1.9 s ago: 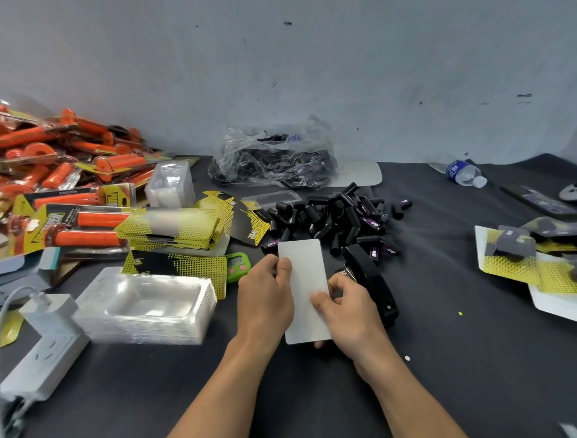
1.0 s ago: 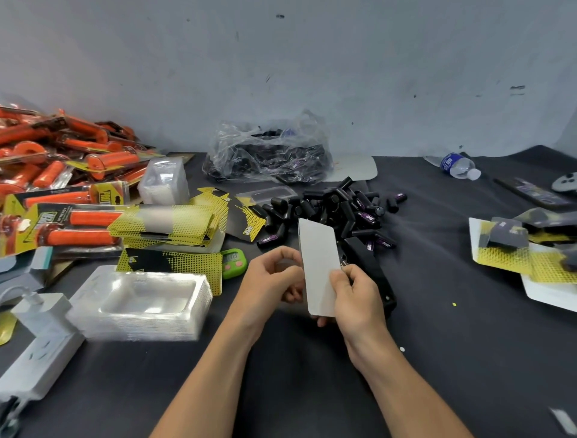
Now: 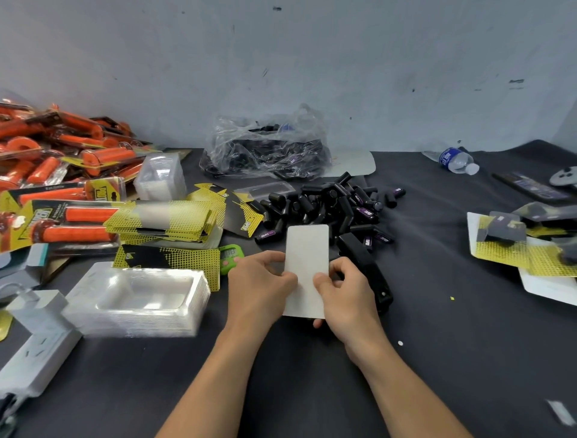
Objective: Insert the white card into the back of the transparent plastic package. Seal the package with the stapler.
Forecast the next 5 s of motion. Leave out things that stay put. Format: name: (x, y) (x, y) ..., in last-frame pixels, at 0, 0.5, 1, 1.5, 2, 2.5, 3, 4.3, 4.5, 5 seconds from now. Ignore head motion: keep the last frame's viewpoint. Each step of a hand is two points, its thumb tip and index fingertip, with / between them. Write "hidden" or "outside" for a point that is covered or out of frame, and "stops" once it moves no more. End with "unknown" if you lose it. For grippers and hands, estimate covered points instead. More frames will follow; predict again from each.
yellow carded blister pack with black tool: (307, 271) (316, 257) (314, 257) (300, 252) (297, 250) (262, 256) (293, 254) (305, 247) (317, 254) (293, 268)
left hand: (289, 275)/(291, 258) (297, 276)/(300, 255) (297, 298)/(313, 260) (286, 262)/(282, 263) (296, 242)/(288, 235) (274, 260)/(288, 227) (299, 251)/(307, 240) (303, 256)/(312, 258) (297, 268)/(315, 266) (291, 249)/(300, 248)
right hand: (316, 276)/(321, 280) (314, 281)/(322, 270) (321, 281)/(326, 271) (310, 279)/(310, 282) (292, 291)/(301, 285) (296, 272)/(315, 284) (304, 287)/(305, 287) (313, 276)/(307, 271) (321, 279)/(317, 275) (310, 304)/(302, 297)

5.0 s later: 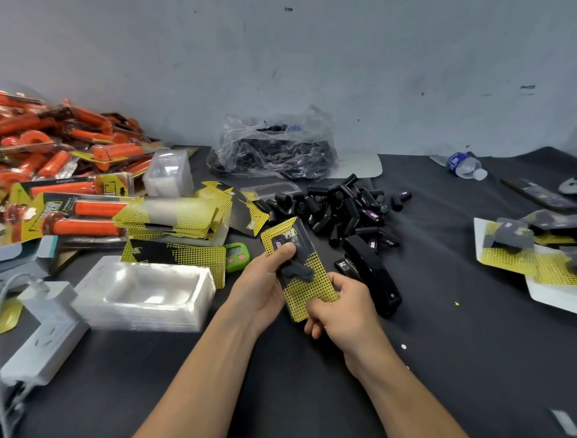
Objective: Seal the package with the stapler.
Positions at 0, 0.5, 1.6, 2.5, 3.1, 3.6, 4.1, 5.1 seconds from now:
yellow carded blister pack with black tool: (298, 268) (293, 264) (282, 254) (278, 229) (287, 229) (288, 229) (289, 228) (293, 257)
black stapler: (372, 274) (372, 274) (357, 261) (323, 287) (322, 285) (322, 282) (321, 281) (366, 276)
left hand: (296, 249)/(305, 248) (296, 253)/(298, 237) (283, 246)/(286, 237) (269, 226)/(277, 222) (276, 229)/(285, 222) (278, 229)/(289, 223) (279, 230)/(288, 227) (298, 246)/(298, 241)
right hand: (314, 305)/(306, 297) (313, 297)/(307, 291) (363, 235)/(369, 229) (310, 312)/(314, 282) (307, 308)/(309, 277) (307, 300)/(310, 273) (304, 299)/(310, 275) (335, 262)/(336, 245)

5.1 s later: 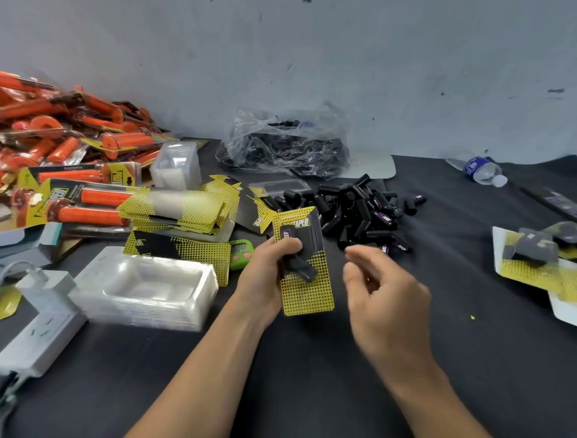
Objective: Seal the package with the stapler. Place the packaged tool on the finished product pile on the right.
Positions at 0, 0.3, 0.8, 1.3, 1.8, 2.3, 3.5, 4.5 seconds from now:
yellow carded blister pack with black tool: (303, 261) (313, 255) (344, 232) (322, 251) (314, 300) (319, 279) outside hidden
black stapler: (374, 284) (386, 283) stops
left hand: (306, 247)/(306, 242) (310, 237)/(319, 234) (320, 278)/(326, 254) (311, 268)/(329, 247) (289, 243)/(296, 243) (281, 248)/(289, 245) (432, 237)/(432, 243) (127, 256)/(139, 239)
right hand: (345, 267)/(347, 248) (323, 293)/(314, 285) (342, 274)/(331, 262) (334, 289)/(317, 285) (335, 298)/(309, 287) (342, 286)/(329, 277) (469, 265)/(452, 242) (189, 190)/(180, 203)

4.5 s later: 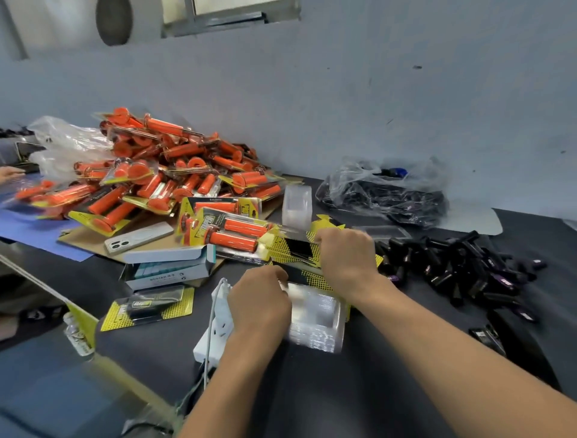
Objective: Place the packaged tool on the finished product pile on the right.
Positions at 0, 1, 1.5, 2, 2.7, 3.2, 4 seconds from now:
yellow and black card with white back: (305, 250) (441, 345) stops
clear plastic blister shell: (311, 312) (402, 304) (427, 296) (422, 297) (428, 295) (431, 302) (418, 291)
black angled tool with purple label: hidden hidden hidden hidden (494, 287) (482, 289) (413, 298)
left hand: (278, 284)/(287, 272) (360, 274)/(383, 262) (437, 268)/(460, 277) (406, 261)/(436, 280) (414, 260)/(441, 274) (438, 278)/(453, 281) (405, 257)/(427, 275)
right hand: (331, 237)/(319, 246) (451, 298)/(435, 293) (455, 316)/(436, 303) (449, 305)/(453, 291) (515, 292)/(502, 270) (506, 291)/(492, 279) (463, 318)/(455, 318)

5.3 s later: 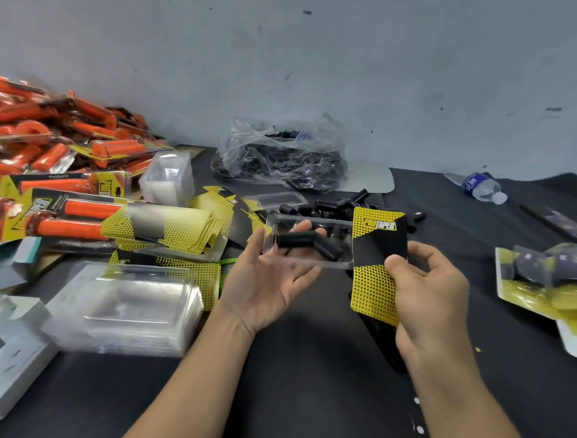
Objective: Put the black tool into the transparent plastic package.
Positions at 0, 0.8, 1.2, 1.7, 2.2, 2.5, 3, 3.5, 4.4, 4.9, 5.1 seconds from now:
yellow and black card with white back: (379, 265) (350, 238) (332, 263) (326, 313) (325, 313) (313, 323) (324, 320) (323, 324) (320, 313) stops
clear plastic blister shell: (308, 241) (294, 232) (288, 227) (315, 238) (331, 246) (313, 261) (316, 262) (314, 259) (313, 256) (319, 255) (319, 254)
black angled tool with purple label: (308, 241) (291, 228) (291, 226) (315, 230) (333, 243) (317, 257) (319, 258) (317, 257) (315, 253) (321, 250) (321, 249)
left hand: (275, 226)/(317, 228) (290, 238)/(307, 226) (291, 238)/(307, 228) (305, 251)/(333, 257) (314, 260)/(320, 255) (292, 262)/(299, 275) (289, 266)/(296, 280) (294, 288)/(298, 269) (295, 278)/(300, 262) (298, 302)/(303, 257) (300, 311)/(303, 255)
right hand: (386, 258)/(392, 245) (377, 254)/(362, 228) (344, 305)/(336, 289) (309, 281)/(330, 273) (334, 288)/(347, 256) (320, 298)/(322, 271) (330, 299)/(327, 273) (326, 296)/(325, 268) (323, 286)/(335, 299) (329, 279)/(335, 290) (329, 278)/(335, 289)

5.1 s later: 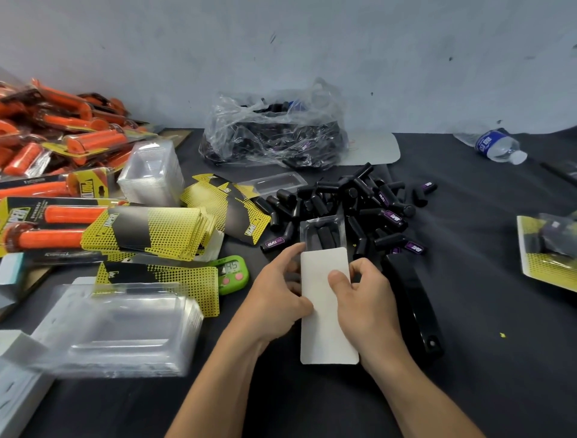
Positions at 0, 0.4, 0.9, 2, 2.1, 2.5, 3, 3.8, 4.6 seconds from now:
black stapler: (412, 303) (412, 303) (412, 303) (412, 303) (412, 303) (412, 303) (412, 303) (412, 303) (393, 296)
yellow and black card with white back: (327, 306) (323, 310) (314, 286) (311, 264) (317, 261) (290, 260) (290, 263) (304, 258) (289, 254)
clear plastic blister shell: (324, 243) (311, 244) (295, 230) (322, 251) (325, 253) (294, 256) (291, 259) (304, 254) (289, 251)
black angled tool with purple label: (325, 238) (312, 242) hidden hidden hidden (295, 257) (288, 263) (296, 253) (282, 253)
left hand: (307, 306)/(306, 245) (300, 256)/(298, 262) (288, 246)/(289, 257) (311, 249)/(312, 243) (313, 243)/(303, 231) (292, 231)/(306, 231) (294, 242)/(308, 216) (284, 233)/(305, 232) (280, 235)/(283, 226)
right hand: (336, 269)/(343, 281) (325, 272)/(337, 291) (329, 295)/(329, 280) (327, 283)/(333, 278) (330, 279)/(339, 283) (299, 313)/(310, 320) (309, 292)/(316, 287) (322, 286)/(325, 251) (369, 262)/(382, 279)

